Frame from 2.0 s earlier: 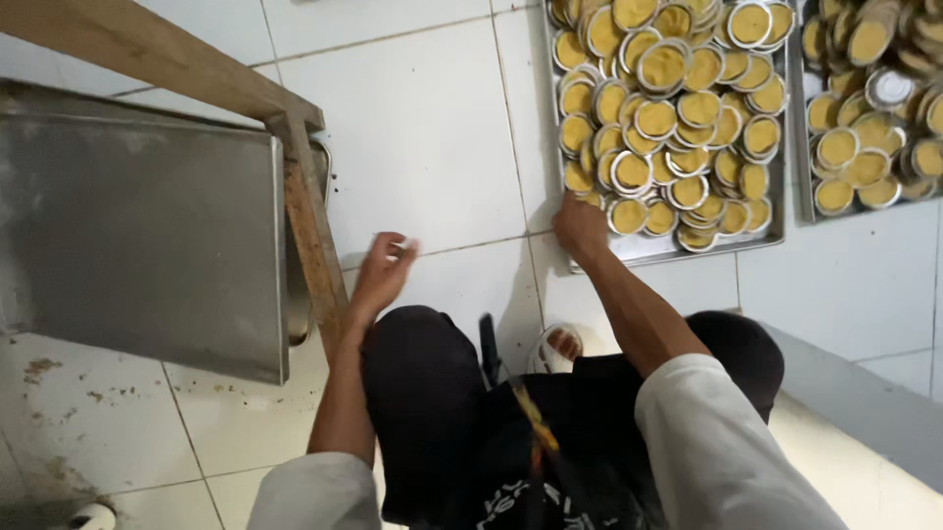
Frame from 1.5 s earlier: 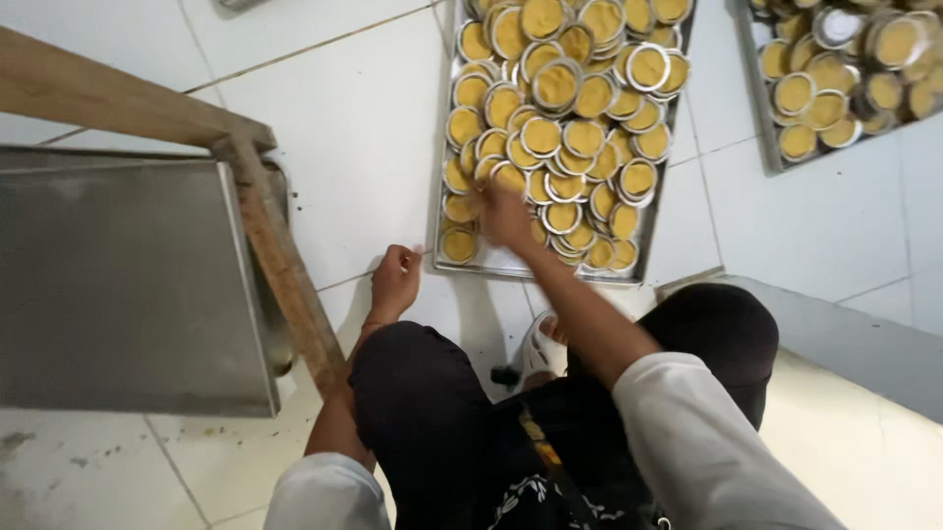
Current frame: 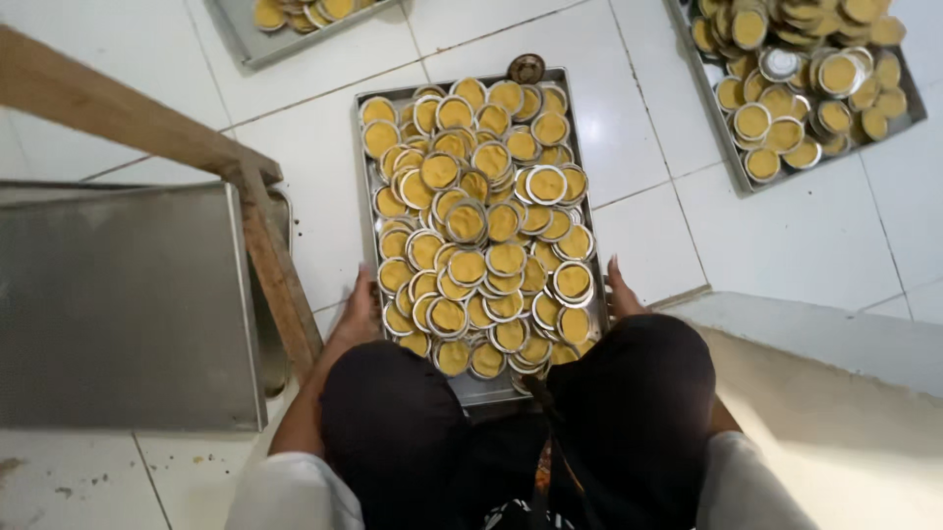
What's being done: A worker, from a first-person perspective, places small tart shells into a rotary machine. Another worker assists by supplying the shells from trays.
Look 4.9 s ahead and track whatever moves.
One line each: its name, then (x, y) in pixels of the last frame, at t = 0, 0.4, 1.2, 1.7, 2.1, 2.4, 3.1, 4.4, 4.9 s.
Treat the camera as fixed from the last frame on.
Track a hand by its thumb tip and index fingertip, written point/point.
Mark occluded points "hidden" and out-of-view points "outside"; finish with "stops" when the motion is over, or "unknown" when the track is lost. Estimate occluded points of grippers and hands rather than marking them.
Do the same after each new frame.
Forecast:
metal tray of dough-filled tins: (474, 236) (476, 218) hidden hidden hidden hidden hidden outside outside

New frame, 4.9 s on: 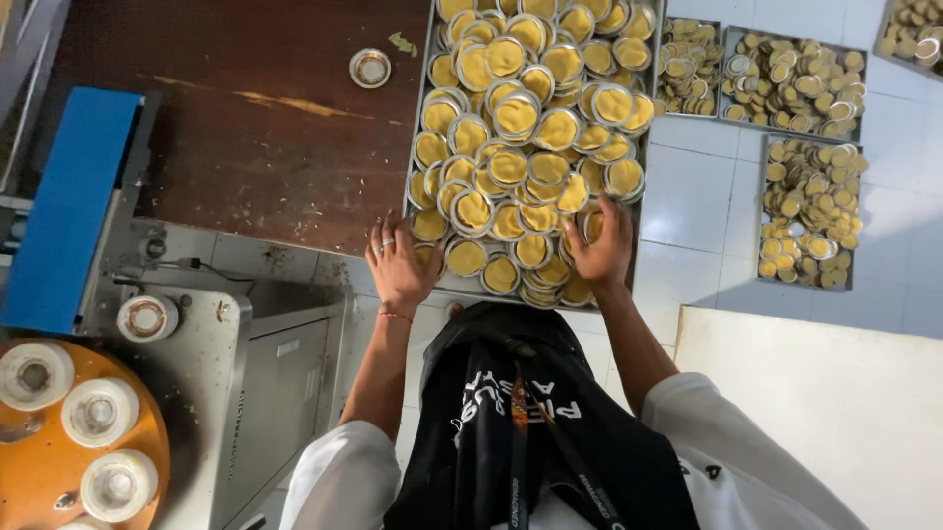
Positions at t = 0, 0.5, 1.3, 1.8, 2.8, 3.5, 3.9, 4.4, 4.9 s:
stack of tart tins: (594, 225) (527, 122) (515, 127) (377, 298) (139, 511) (92, 490) (83, 524) (60, 447) (123, 477)
left hand: (448, 255)/(409, 226) (442, 253)/(405, 225) (447, 253)/(400, 231) (386, 314)/(359, 297) outside outside outside (167, 500)/(84, 498) (130, 498)/(88, 485)
right hand: (564, 227)/(599, 201) (517, 157)/(507, 106) (525, 159)/(505, 115) (380, 284)/(377, 277) (125, 511)/(111, 496) (91, 520)/(71, 478) outside (72, 475)/(45, 458) (116, 436)/(109, 450)

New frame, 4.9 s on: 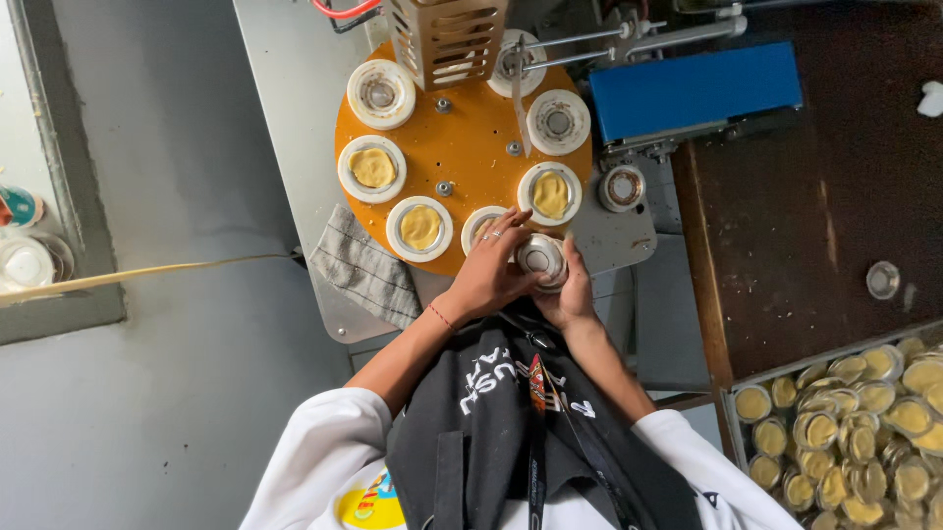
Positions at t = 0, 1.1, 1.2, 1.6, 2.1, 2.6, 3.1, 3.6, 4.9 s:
stack of tart tins: (539, 261) (603, 150) (578, 124) (602, 182) (625, 228) (612, 143) (578, 129) hidden hidden
left hand: (549, 289)/(535, 241) (429, 244)/(378, 205) (424, 244)/(369, 212) (460, 265)/(427, 249) (588, 269)/(578, 203) (446, 232)/(385, 201) (522, 251)/(496, 210) (584, 258)/(557, 194) (722, 328)/(714, 267)
right hand: (575, 241)/(548, 233) (581, 159)/(611, 122) (555, 140)/(581, 95) (573, 184)/(603, 150) (642, 229)/(624, 206) (596, 153)/(618, 118) (568, 193)/(606, 146) (768, 372)/(803, 382) (734, 306)/(722, 281)

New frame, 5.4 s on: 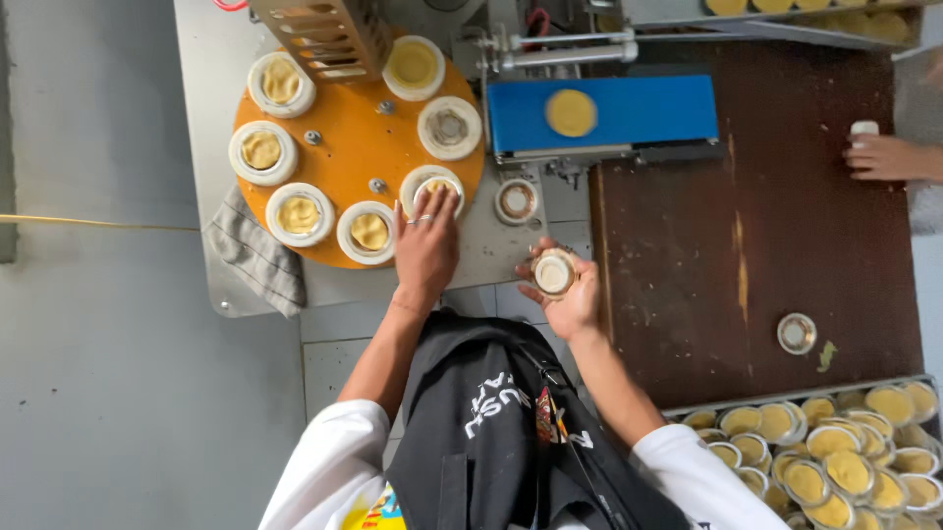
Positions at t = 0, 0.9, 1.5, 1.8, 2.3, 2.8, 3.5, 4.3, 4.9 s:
tart shell in tin: (413, 65) (413, 65) (413, 65) (413, 65) (562, 182) (596, 206) (599, 195) (667, 203) (677, 201)
tart shell in tin: hidden hidden hidden hidden hidden hidden hidden (494, 110) (650, 91)
tart shell in tin: (436, 193) (405, 224) stops
tart shell in tin: hidden (508, 73) (561, 104) stops
left hand: (454, 226)/(459, 197) (457, 218)/(460, 195) (430, 238)/(369, 226) (490, 228)/(436, 200) (524, 207)/(512, 164) (556, 165)/(565, 172) (525, 198)/(535, 152) (570, 201)/(580, 204) (532, 212)/(528, 209)
right hand: (579, 266)/(546, 249) (548, 200)/(548, 188) (580, 164)/(634, 112) (599, 124)/(675, 91) (544, 247)/(572, 147) (646, 171)/(578, 139) (671, 178)/(602, 155) (684, 177)/(676, 179) (600, 128)/(666, 85)

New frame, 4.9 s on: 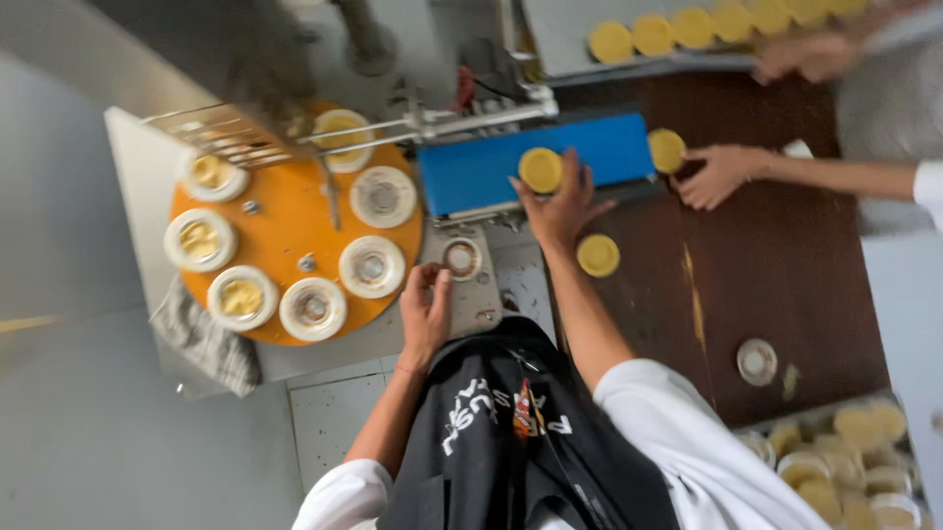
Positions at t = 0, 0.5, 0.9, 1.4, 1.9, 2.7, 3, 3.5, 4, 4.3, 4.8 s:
tart shell in tin: (541, 169) (425, 280) (462, 258) (491, 261) (521, 279) (605, 252) stops
tart shell in tin: hidden hidden (349, 139) (349, 139) (349, 139) (349, 139) (528, 157) (441, 266) (481, 256) (487, 263) (527, 288)
left hand: (448, 280)/(445, 276) (430, 273)/(442, 242) (386, 240)/(395, 210) (419, 232)/(434, 205) (468, 232)/(494, 222) (464, 273)/(467, 256) (463, 280)/(450, 264) (467, 277)/(434, 231) (460, 272)/(482, 228) (411, 236)/(442, 231) (488, 239)/(502, 218)
right hand: (516, 192)/(572, 152) (465, 315)/(475, 216) (524, 227)/(478, 212) (560, 233)/(495, 218) (594, 248)/(527, 234) (537, 220)/(594, 170) (510, 170)/(573, 137) (446, 318)/(482, 218) (525, 244)/(508, 209) (558, 227)/(497, 217) (578, 255)/(523, 256)

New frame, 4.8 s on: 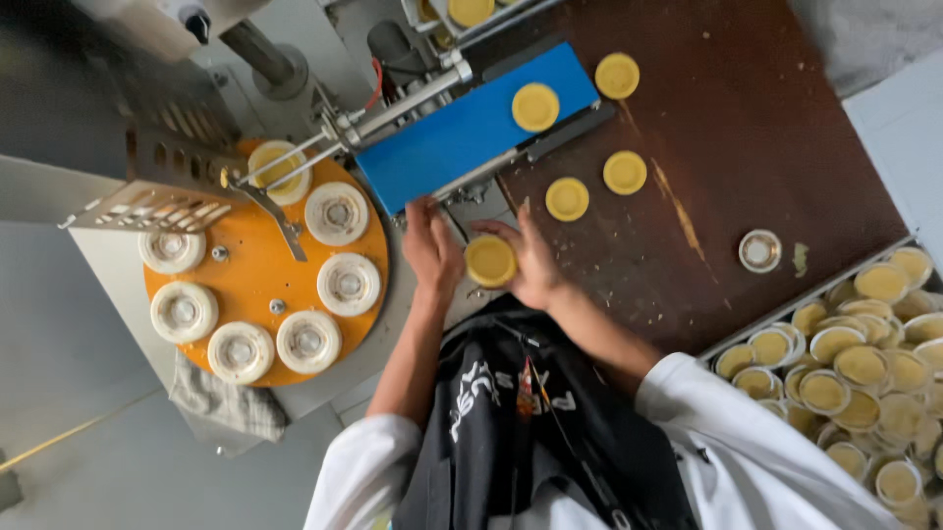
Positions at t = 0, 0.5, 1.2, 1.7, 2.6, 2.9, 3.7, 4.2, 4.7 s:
tart shell in tin: (491, 261) (589, 220) (590, 231) stops
tart shell in tin: (277, 171) (277, 171) (460, 137) (389, 293) (439, 269) (450, 256) (644, 245) (651, 234) (651, 234)
left hand: (426, 229)/(436, 203) (468, 277)/(459, 273) (409, 305)/(409, 304) (370, 292)/(368, 247) (394, 260)/(451, 229) (417, 300)/(440, 229) (476, 269)/(466, 265) (442, 294)/(435, 296) (438, 304)/(431, 304)
right hand: (525, 215)/(476, 231) (559, 213)/(588, 179) (445, 165)/(495, 111) (408, 339)/(387, 234) (512, 202)/(426, 180) (532, 232)/(471, 196) (637, 221)/(672, 204) (540, 135)/(588, 91) (519, 124)/(566, 76)

